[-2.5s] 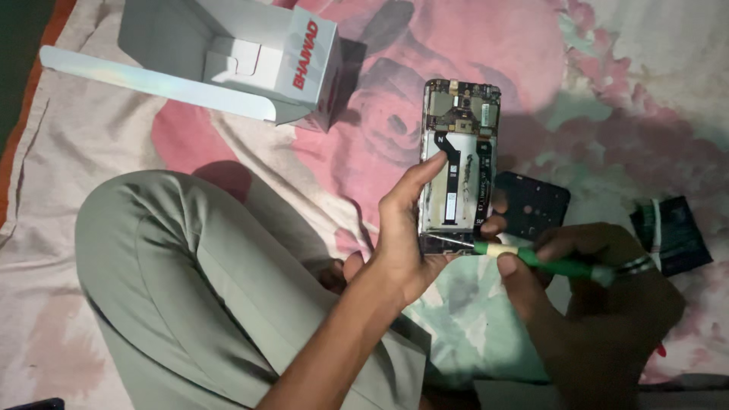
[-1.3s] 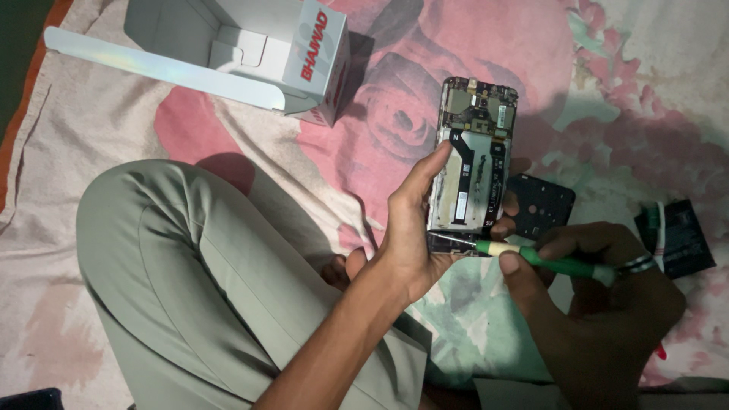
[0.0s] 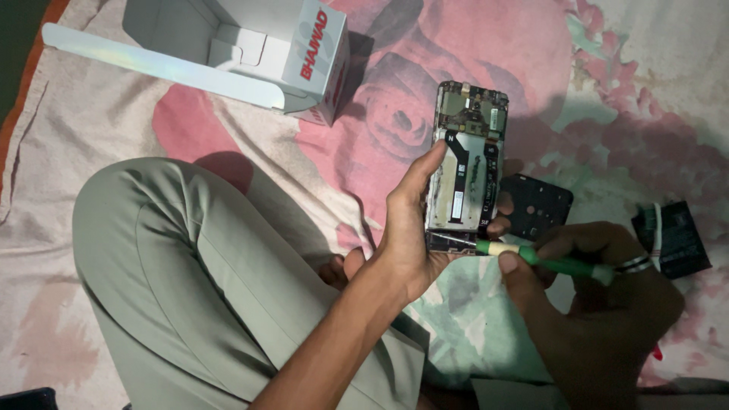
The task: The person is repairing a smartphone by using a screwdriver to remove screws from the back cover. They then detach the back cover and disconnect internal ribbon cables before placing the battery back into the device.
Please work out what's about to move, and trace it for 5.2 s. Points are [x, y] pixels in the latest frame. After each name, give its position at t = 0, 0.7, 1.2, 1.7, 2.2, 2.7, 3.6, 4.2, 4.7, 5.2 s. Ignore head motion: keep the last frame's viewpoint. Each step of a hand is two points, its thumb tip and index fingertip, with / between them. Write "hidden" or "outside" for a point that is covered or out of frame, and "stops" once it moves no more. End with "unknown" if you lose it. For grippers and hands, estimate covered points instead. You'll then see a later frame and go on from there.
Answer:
left hand: [434, 141]/[500, 169] [433, 151]/[494, 172] [431, 149]/[494, 170] [432, 146]/[504, 168] [430, 145]/[497, 172] [431, 145]/[497, 174] [438, 147]/[493, 171] [433, 142]/[509, 181] [421, 141]/[504, 180] [422, 143]/[500, 179]
right hand: [510, 263]/[548, 254] [507, 261]/[541, 256] [510, 268]/[553, 252] [504, 272]/[544, 260] [504, 269]/[542, 259] [504, 273]/[543, 262] [507, 278]/[545, 269] [548, 269]/[559, 252] [550, 262]/[562, 243] [559, 266]/[578, 229]

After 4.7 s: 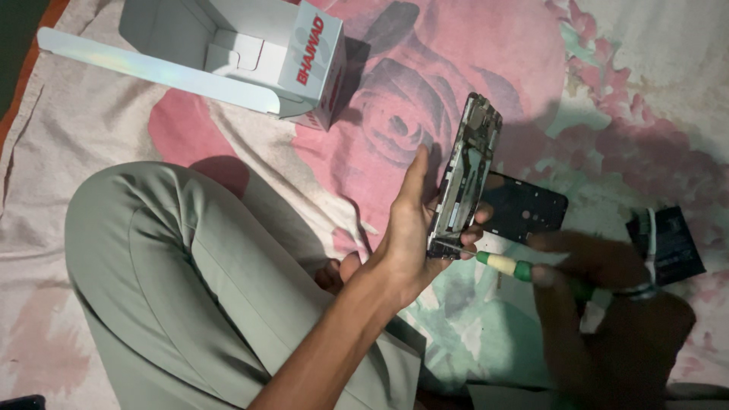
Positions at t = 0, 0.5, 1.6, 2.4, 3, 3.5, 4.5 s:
opened smartphone: [464, 178] [463, 177] [459, 180] [457, 182] [431, 169] [423, 169] [416, 167]
green and yellow screwdriver: [522, 270] [526, 262] [524, 258] [519, 267] [590, 221] [555, 215] [536, 244]
left hand: [417, 145]/[499, 184] [418, 147]/[496, 184] [420, 151]/[491, 187] [421, 155]/[488, 191] [437, 165]/[456, 177] [425, 157]/[453, 168] [405, 148]/[449, 159]
right hand: [546, 266]/[558, 248] [554, 270]/[572, 233] [542, 277]/[565, 241] [545, 259]/[539, 242] [587, 226]/[628, 212] [552, 221]/[576, 194] [531, 255]/[587, 227]

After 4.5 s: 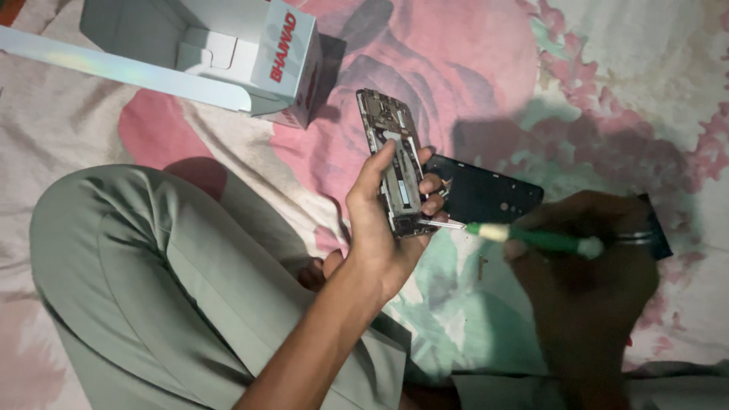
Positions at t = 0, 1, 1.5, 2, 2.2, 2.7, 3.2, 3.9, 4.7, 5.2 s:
opened smartphone: [396, 163] [411, 161] [413, 160] [414, 159] [414, 160] [417, 160] [427, 162] stops
green and yellow screwdriver: [515, 235] [500, 244] [499, 244] [497, 242] [497, 243] [500, 246] [500, 256] stops
left hand: [385, 145]/[429, 154] [398, 143]/[448, 154] [403, 143]/[448, 155] [402, 143]/[448, 156] [403, 142]/[449, 156] [409, 146]/[451, 160] [416, 148]/[455, 168] [401, 144]/[460, 166] stops
right hand: [510, 246]/[562, 216] [498, 246]/[550, 223] [496, 246]/[547, 214] [494, 245]/[543, 212] [495, 245]/[542, 213] [497, 252]/[545, 220] [508, 265]/[539, 230] [521, 260]/[540, 230] [521, 261]/[541, 230] [522, 253]/[530, 240]

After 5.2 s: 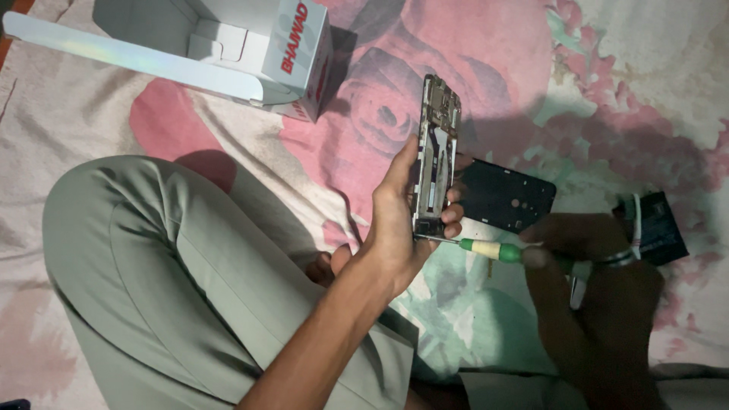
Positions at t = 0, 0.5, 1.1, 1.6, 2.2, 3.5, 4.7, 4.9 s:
opened smartphone: [436, 157] [439, 159] [439, 160] [411, 160] [417, 163] [421, 163] [423, 151] [423, 151]
green and yellow screwdriver: [506, 252] [507, 250] [509, 248] [571, 205] [544, 207] [543, 208] [544, 240] [545, 241]
left hand: [409, 137]/[469, 163] [415, 140]/[471, 166] [415, 140]/[471, 169] [404, 137]/[438, 160] [413, 142]/[445, 167] [416, 143]/[450, 168] [418, 208]/[466, 160] [420, 207]/[474, 143]
right hand: [532, 251]/[541, 238] [536, 260]/[553, 229] [526, 252]/[549, 227] [585, 204]/[603, 179] [547, 205]/[567, 177] [546, 209]/[563, 180] [564, 232]/[586, 220] [563, 235]/[583, 220]

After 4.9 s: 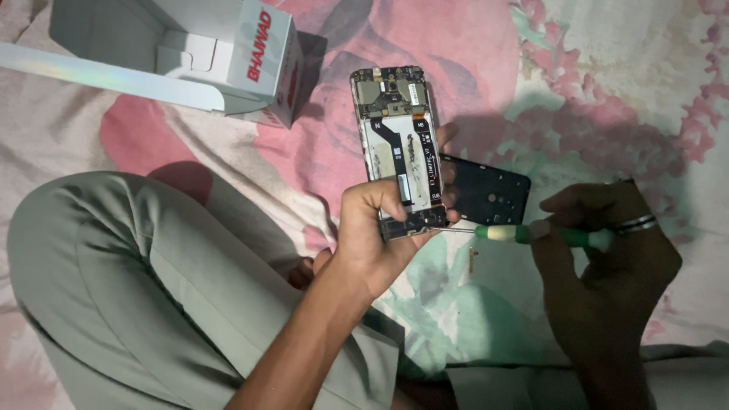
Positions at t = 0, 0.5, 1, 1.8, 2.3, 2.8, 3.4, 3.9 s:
green and yellow screwdriver: [523, 233] [521, 234] [518, 235] [498, 244] [486, 246] [484, 243] [480, 248] [482, 241]
left hand: [399, 207]/[449, 141] [400, 208]/[448, 144] [404, 211]/[444, 165] [409, 208]/[440, 173] [407, 206]/[443, 147] stops
right hand: [539, 227]/[557, 211] [537, 228]/[559, 210] [538, 231]/[555, 211] [500, 250]/[503, 206] [489, 250]/[496, 217] [495, 240]/[503, 204] [492, 251]/[493, 223] [494, 241]/[504, 211]

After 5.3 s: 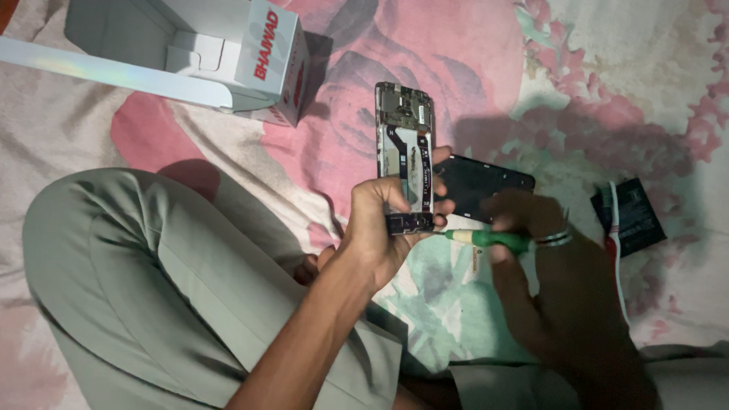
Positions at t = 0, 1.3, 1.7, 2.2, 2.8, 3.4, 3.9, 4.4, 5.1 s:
opened smartphone: [406, 158] [405, 153] [404, 153] [422, 160] [420, 157] [420, 157] [422, 156] stops
green and yellow screwdriver: [483, 238] [494, 242] [504, 238] [540, 219] [555, 238] [538, 242] [530, 240] stops
left hand: [404, 198]/[442, 156] [401, 192]/[447, 150] [400, 193]/[448, 149] [405, 200]/[463, 184] [407, 194]/[459, 175] [407, 195]/[462, 171] [408, 197]/[462, 170] [411, 197]/[465, 171] [412, 198]/[466, 164]
right hand: [499, 242]/[499, 210] [496, 237]/[513, 215] [513, 233]/[527, 230] [600, 216]/[627, 186] [590, 233]/[638, 203] [558, 239]/[615, 209] [549, 240]/[606, 203] [544, 233]/[590, 204] [543, 232]/[588, 197]

